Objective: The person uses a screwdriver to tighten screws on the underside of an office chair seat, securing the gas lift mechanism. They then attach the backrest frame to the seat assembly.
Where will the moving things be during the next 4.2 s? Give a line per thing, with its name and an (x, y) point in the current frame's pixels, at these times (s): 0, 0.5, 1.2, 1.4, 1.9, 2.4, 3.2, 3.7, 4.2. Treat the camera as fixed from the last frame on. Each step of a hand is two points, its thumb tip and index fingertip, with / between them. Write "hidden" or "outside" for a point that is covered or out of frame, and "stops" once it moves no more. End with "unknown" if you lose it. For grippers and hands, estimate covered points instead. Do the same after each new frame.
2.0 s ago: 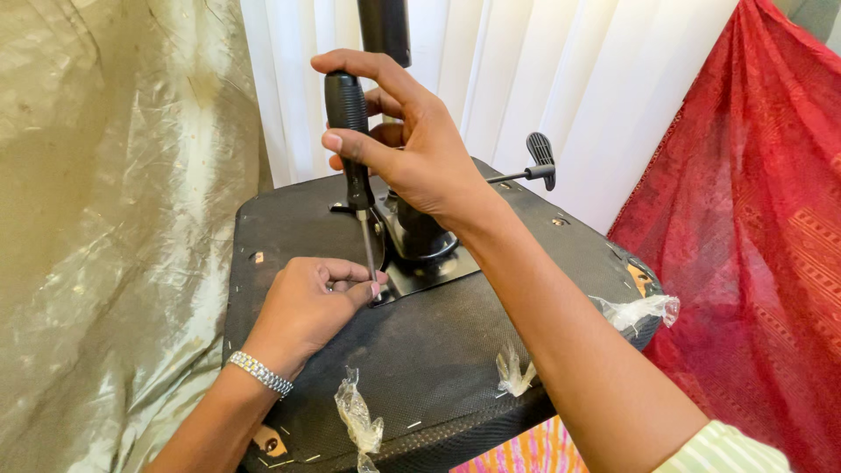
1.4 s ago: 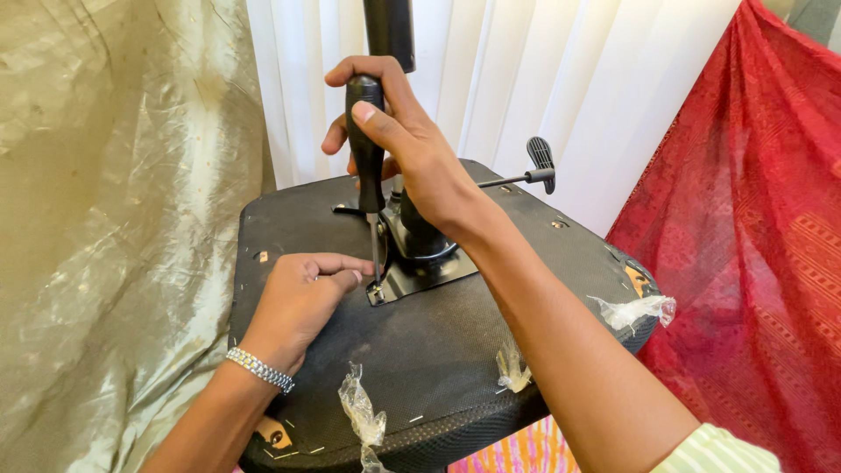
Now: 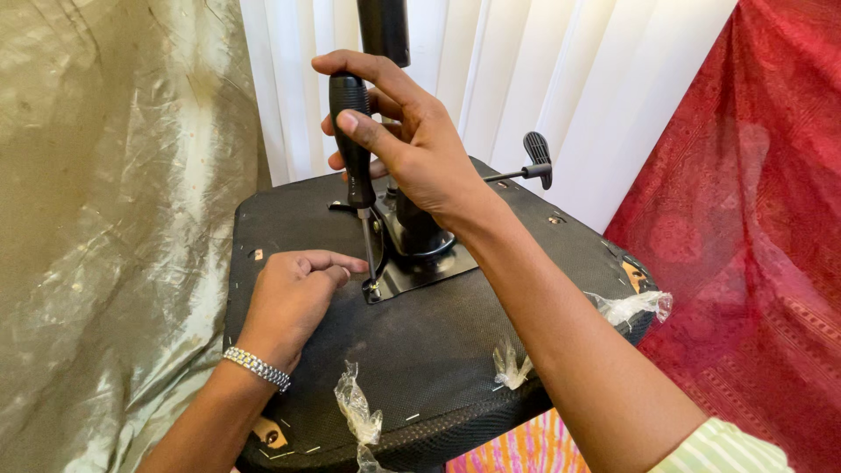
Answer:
black-handled screwdriver: (359, 177) (353, 179) (362, 178) (368, 178) (359, 179) (364, 181) (358, 180) (373, 177) (377, 176)
left hand: (344, 274)/(362, 269) (345, 273)/(362, 270) (343, 274)/(362, 270) (344, 274)/(361, 271) (366, 275)/(371, 276) (373, 277)/(375, 275) (375, 276)/(375, 278) stops
right hand: (337, 123)/(327, 65) (347, 106)/(322, 76) (343, 103)/(317, 73) (331, 115)/(343, 72) (343, 108)/(317, 66) (306, 143)/(322, 64) (313, 143)/(318, 49) (314, 140)/(346, 72) (352, 118)/(345, 69)

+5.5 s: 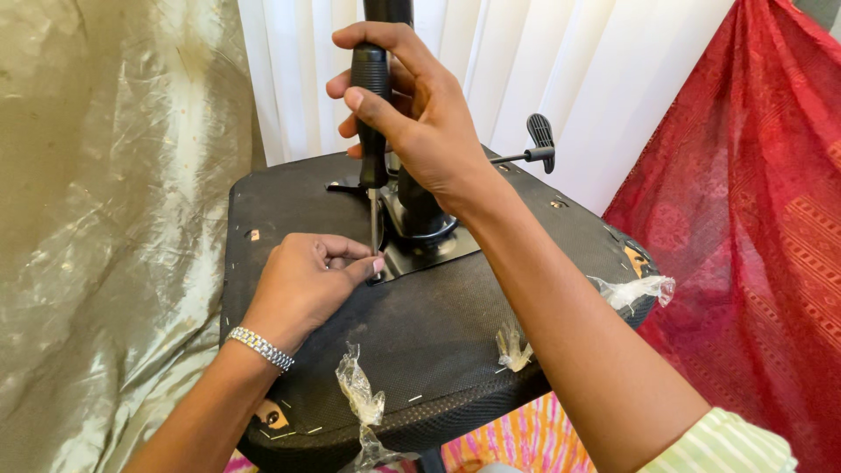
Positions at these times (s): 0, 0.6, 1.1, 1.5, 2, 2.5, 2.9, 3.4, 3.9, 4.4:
right hand: (345, 97)/(342, 40) (347, 99)/(336, 36) (320, 112)/(311, 36) (320, 99)/(362, 51) (335, 108)/(333, 37) (367, 108)/(332, 44) (318, 121)/(350, 62) (320, 116)/(327, 52) (343, 81)/(330, 40) (346, 104)/(326, 55)

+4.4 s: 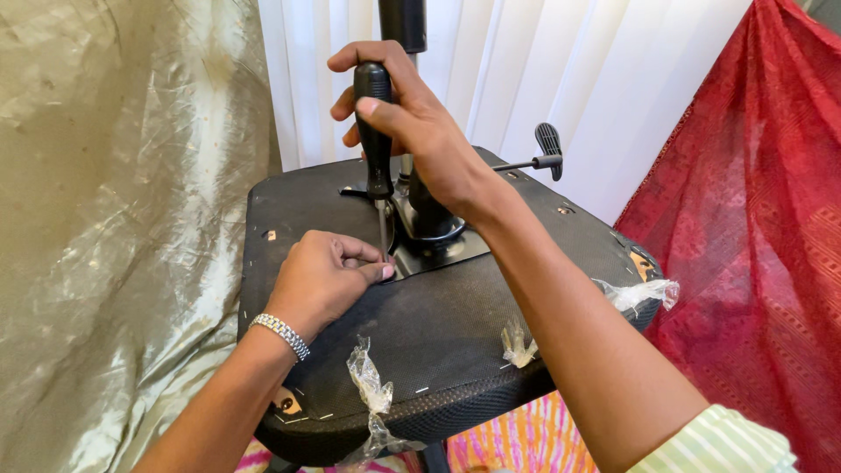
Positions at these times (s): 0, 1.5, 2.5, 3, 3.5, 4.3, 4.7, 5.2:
right hand: (361, 111)/(342, 65) (348, 114)/(349, 64) (332, 126)/(358, 41) (340, 139)/(351, 74) (379, 121)/(348, 56) (362, 118)/(341, 65) (341, 136)/(358, 78) (362, 116)/(339, 74)

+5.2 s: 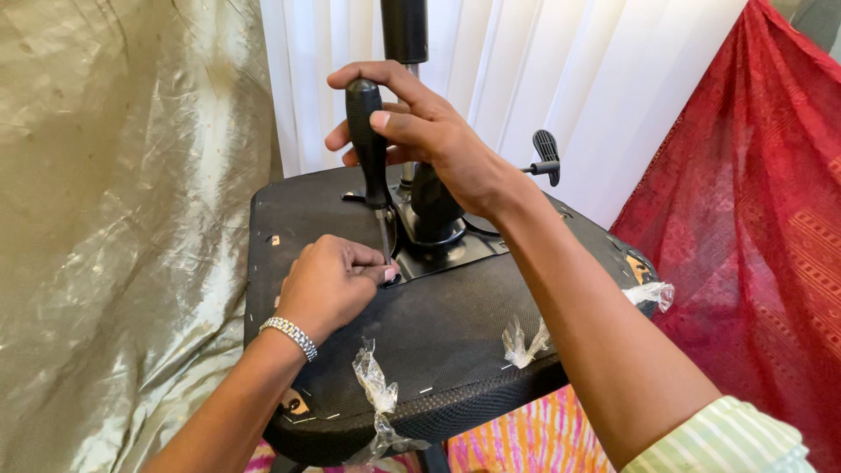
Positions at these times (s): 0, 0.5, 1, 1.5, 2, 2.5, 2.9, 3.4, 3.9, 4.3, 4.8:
black-handled screwdriver: (374, 179) (393, 178) (391, 179) (390, 174) (394, 177) (406, 179) (396, 189) (390, 172) (395, 179) (396, 178) (413, 176)
right hand: (368, 123)/(344, 82) (352, 127)/(367, 88) (346, 119)/(375, 85) (363, 122)/(363, 86) (382, 130)/(356, 73) (369, 117)/(405, 97) (349, 72)/(405, 121) (347, 54)/(364, 138) (377, 76)/(344, 103) (384, 72)/(394, 111) (371, 161)/(389, 212)

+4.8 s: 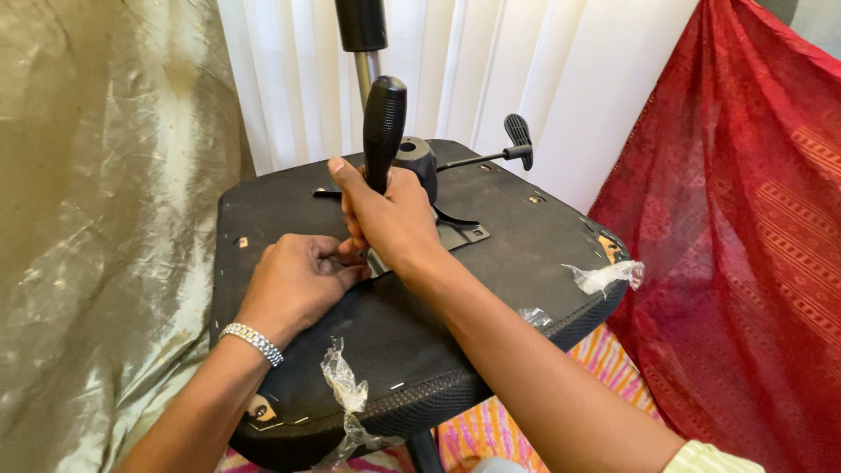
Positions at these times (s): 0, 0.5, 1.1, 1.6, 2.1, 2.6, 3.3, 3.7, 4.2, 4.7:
black-handled screwdriver: (377, 171) (499, 183) (447, 209) (464, 218) (459, 230) (437, 229) (435, 227) (469, 215) (418, 250) (430, 240)
black chair seat: (405, 279) (405, 279) (406, 274) (391, 276) (375, 277) (357, 276) (353, 274) (353, 285) stops
black gas lift mechanism with lever: (411, 208) (411, 208) (404, 208) (397, 217) (371, 224) stops
small silver screw: hidden hidden hidden hidden hidden hidden hidden (343, 244) (356, 254) (361, 260)
small silver screw: hidden hidden hidden hidden hidden hidden hidden (338, 261) (362, 268) (358, 271)
left hand: (362, 270)/(352, 263) (370, 270)/(338, 246) (352, 266)/(341, 249) (341, 255)/(336, 251) (313, 244)/(315, 237) (308, 230)/(309, 224) (316, 233)/(312, 228) (348, 220)/(381, 223) (332, 210)/(393, 220) (340, 221)/(399, 235)
right hand: (333, 158)/(354, 210) (488, 174)/(491, 185) (445, 213)/(452, 205) (435, 221)/(451, 220) (420, 239)/(445, 247) (416, 245)/(430, 235) (413, 241)/(430, 241) (431, 180)/(455, 207) (382, 282)/(375, 260) (389, 256)/(386, 249)

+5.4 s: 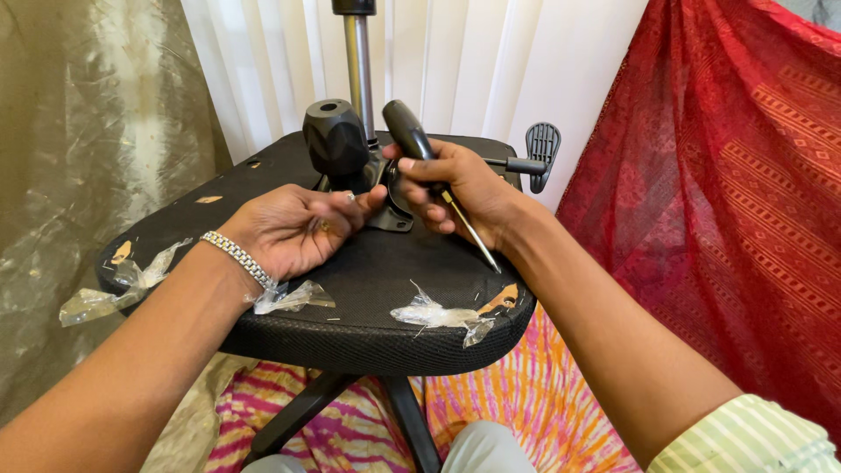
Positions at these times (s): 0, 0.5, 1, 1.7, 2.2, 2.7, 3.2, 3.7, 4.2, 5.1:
black-handled screwdriver: (438, 184) (404, 164) (380, 197) (440, 179) (433, 190) (434, 193) (440, 190) (435, 79) (413, 93) (393, 100)
small silver screw: (350, 197) (346, 191) (371, 199) (405, 210) stops
small silver screw: (323, 225) (329, 202) (326, 210) (323, 221) hidden hidden hidden hidden hidden hidden
left hand: (350, 195)/(378, 192) (341, 197)/(368, 192) (335, 193)/(325, 188) (323, 197)/(324, 184) (384, 223)/(385, 208) (390, 219)/(393, 211) (401, 223)/(393, 210) (403, 224)/(392, 217) (408, 217)/(401, 205) (407, 209)/(400, 206)
right hand: (403, 162)/(393, 162) (370, 201)/(394, 175) (349, 210)/(332, 163) (407, 196)/(414, 177) (410, 206)/(408, 182) (407, 210)/(409, 187) (408, 207)/(415, 180) (429, 51)/(434, 28) (399, 69)/(410, 46) (399, 97)/(375, 81)

